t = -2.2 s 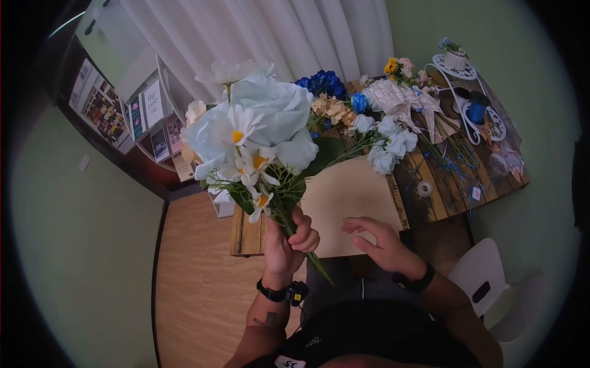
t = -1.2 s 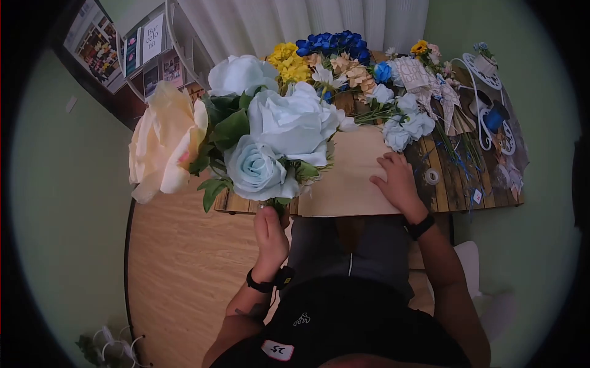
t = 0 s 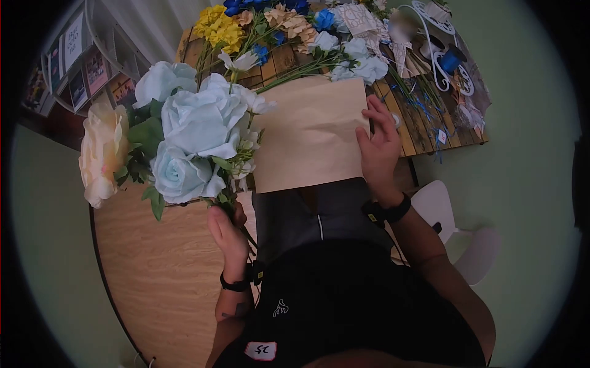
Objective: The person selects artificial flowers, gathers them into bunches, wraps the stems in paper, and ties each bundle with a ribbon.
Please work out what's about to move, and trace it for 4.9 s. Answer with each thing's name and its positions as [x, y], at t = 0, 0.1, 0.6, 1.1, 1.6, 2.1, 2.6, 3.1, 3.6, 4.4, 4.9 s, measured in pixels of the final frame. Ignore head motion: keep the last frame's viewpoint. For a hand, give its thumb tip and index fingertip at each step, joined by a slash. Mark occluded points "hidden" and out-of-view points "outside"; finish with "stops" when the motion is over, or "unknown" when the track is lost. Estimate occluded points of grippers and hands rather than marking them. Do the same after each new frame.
bouquet of pale blue and peach roses with daisies: [184, 143] [184, 143] [264, 117] [333, 106] [359, 55] [324, 21] [314, 42] [322, 64] [356, 76] [303, 92] [295, 83]
tan wrapping paper sheet with patterned back: [306, 134] [293, 131] [256, 149] [256, 149] [256, 149] [256, 149] [256, 149] [257, 146] [263, 161] [280, 176] [280, 177]
left hand: [211, 206]/[234, 197] [212, 205]/[236, 197] [283, 209]/[287, 200] [342, 201]/[343, 193] [342, 186]/[352, 178] [333, 179]/[337, 179] [338, 193]/[341, 194] [212, 170]/[194, 172] [219, 176]/[205, 167] [261, 191]/[258, 180] [253, 194]/[251, 185]
right hand: [355, 133]/[359, 112] [345, 128]/[346, 110] [298, 221]/[288, 192] [329, 192]/[322, 189] [346, 120]/[357, 141] [337, 137]/[323, 121] [332, 158]/[335, 166] [347, 163]/[350, 172] [367, 169]/[372, 177] [346, 177]/[357, 188] [338, 163]/[353, 177]

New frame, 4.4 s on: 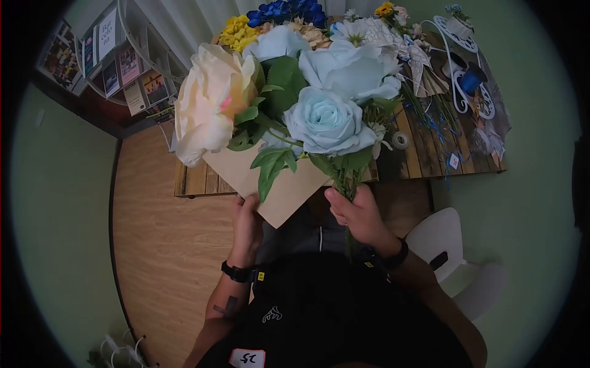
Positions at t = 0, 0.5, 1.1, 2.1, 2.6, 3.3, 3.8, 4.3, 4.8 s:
bouquet of pale blue and peach roses with daisies: [295, 106] [291, 97] [257, 146] [207, 148] [204, 164] [216, 176] [261, 115] [244, 130] [239, 121]
tan wrapping paper sheet with patterned back: [281, 184] [282, 185] [286, 194] [307, 119] [330, 134] [280, 76] [350, 152] [358, 152] [347, 150]
left hand: [257, 195]/[257, 185] [251, 197]/[251, 188] [237, 201]/[252, 188] [276, 184]/[274, 167] [282, 189]/[269, 164] [271, 186]/[264, 164] [285, 192]/[283, 173] [293, 201]/[293, 180] [285, 188]/[293, 187]
right hand: [329, 191]/[340, 204] [324, 176]/[338, 193] [295, 193]/[310, 202] [273, 207]/[286, 214] [279, 220]/[282, 217] [286, 232]/[276, 217] [294, 197]/[303, 205] [290, 205]/[287, 205] [289, 209]/[293, 219]

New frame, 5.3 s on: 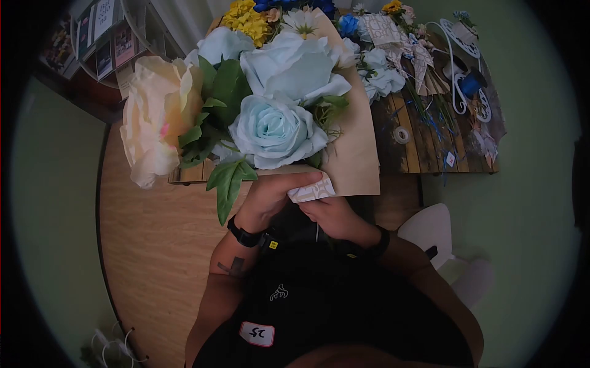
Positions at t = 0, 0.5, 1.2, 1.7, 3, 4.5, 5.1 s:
bouquet of pale blue and peach roses with daisies: [244, 109] [231, 108] [237, 101] [235, 98] [265, 91] [421, 181] [397, 223]
tan wrapping paper sheet with patterned back: [350, 143] [349, 129] [339, 116] [348, 114] [366, 135] [334, 324] [311, 195]
left hand: [311, 178]/[315, 156] [310, 168]/[314, 156] [304, 175]/[307, 160] [312, 188]/[317, 172] [328, 168]/[325, 148] [332, 276]/[357, 256] [299, 260]/[326, 232]
right hand: [297, 199]/[297, 203] [304, 187]/[305, 198] [318, 183]/[307, 191] [318, 182]/[307, 192] [320, 174]/[308, 188] [442, 41]/[375, 9] [441, 275]/[466, 232]

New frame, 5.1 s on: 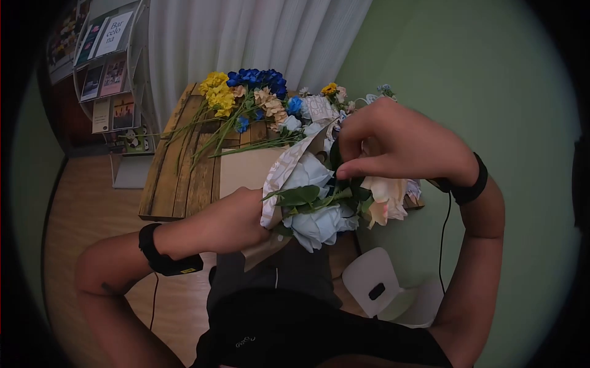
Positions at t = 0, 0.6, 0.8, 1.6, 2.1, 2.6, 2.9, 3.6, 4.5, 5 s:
bouquet of pale blue and peach roses with daisies: [332, 198] [331, 197] [326, 173] [184, 105] [202, 101] [222, 103] [221, 91] [225, 95] [237, 110] [235, 104]
tan wrapping paper sheet with patterned back: [288, 170] [288, 167] [280, 141] [263, 132] [267, 135] [286, 141] [297, 139] [298, 144] [299, 161] [298, 157]
left hand: [275, 233]/[290, 214] [267, 216]/[283, 195] [265, 195]/[277, 177] [225, 158]/[223, 153] [240, 152]/[237, 148] [259, 153]/[259, 154] [266, 148]/[266, 148] [259, 155]/[258, 147] [257, 163]/[258, 152] [264, 158]/[263, 149]
right hand: [351, 175]/[358, 165] [339, 142]/[328, 133] [357, 114]/[345, 98] [263, 164]/[263, 160] [266, 170]/[276, 168] [277, 188]/[287, 178] [273, 176]/[279, 156] [266, 170]/[254, 194] [282, 170]/[281, 158] [278, 178]/[287, 161]

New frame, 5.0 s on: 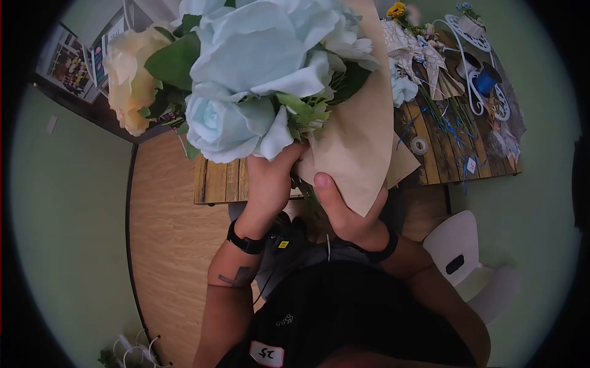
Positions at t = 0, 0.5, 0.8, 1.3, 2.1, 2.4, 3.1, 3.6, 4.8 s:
bouquet of pale blue and peach roses with daisies: [235, 78] [236, 84] [227, 87] [213, 103] [226, 93] [226, 100] [241, 99] [230, 93] [204, 136]
tan wrapping paper sheet with patterned back: [352, 138] [359, 134] [352, 123] [341, 138] [340, 145] [351, 137] [325, 157] [316, 145] [298, 183]
left hand: [300, 145]/[299, 128] [309, 151]/[308, 124] [293, 145]/[301, 133] [289, 147]/[289, 142] [273, 155]/[283, 134] [291, 153]/[301, 140] [303, 168]/[317, 130] [270, 135]/[303, 126] [277, 170]/[282, 140]
right hand: [319, 181]/[333, 151] [316, 170]/[316, 147] [326, 155]/[327, 138] [323, 161]/[325, 148] [307, 180]/[312, 166] [325, 169]/[331, 156] [299, 186]/[305, 166] [306, 197]/[302, 168] [296, 168]/[289, 168]

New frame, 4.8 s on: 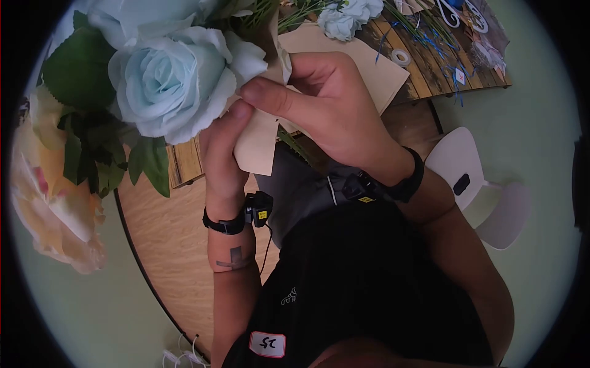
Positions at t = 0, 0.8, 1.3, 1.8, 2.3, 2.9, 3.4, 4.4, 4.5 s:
bouquet of pale blue and peach roses with daisies: [134, 101] [157, 70] [171, 68] [164, 75] [157, 77] [143, 72] [139, 83] [134, 92] [134, 93]
tan wrapping paper sheet with patterned back: [265, 115] [271, 80] [270, 82] [260, 87] [273, 78] [259, 74] [259, 76] [252, 79] [251, 80]
left hand: [233, 107]/[234, 75] [214, 85]/[253, 64] [238, 103]/[265, 72] [246, 120]/[269, 87] [205, 87]/[251, 67] [229, 96]/[264, 85] [190, 89]/[248, 67] [191, 93]/[244, 71] [197, 95]/[248, 77]
right hand: [252, 90]/[245, 97] [266, 104]/[274, 96] [262, 102]/[263, 91] [272, 91]/[280, 83] [256, 150]/[257, 125] [250, 148]/[251, 142] [253, 141]/[262, 135] [246, 156]/[248, 148] [246, 157]/[248, 150]

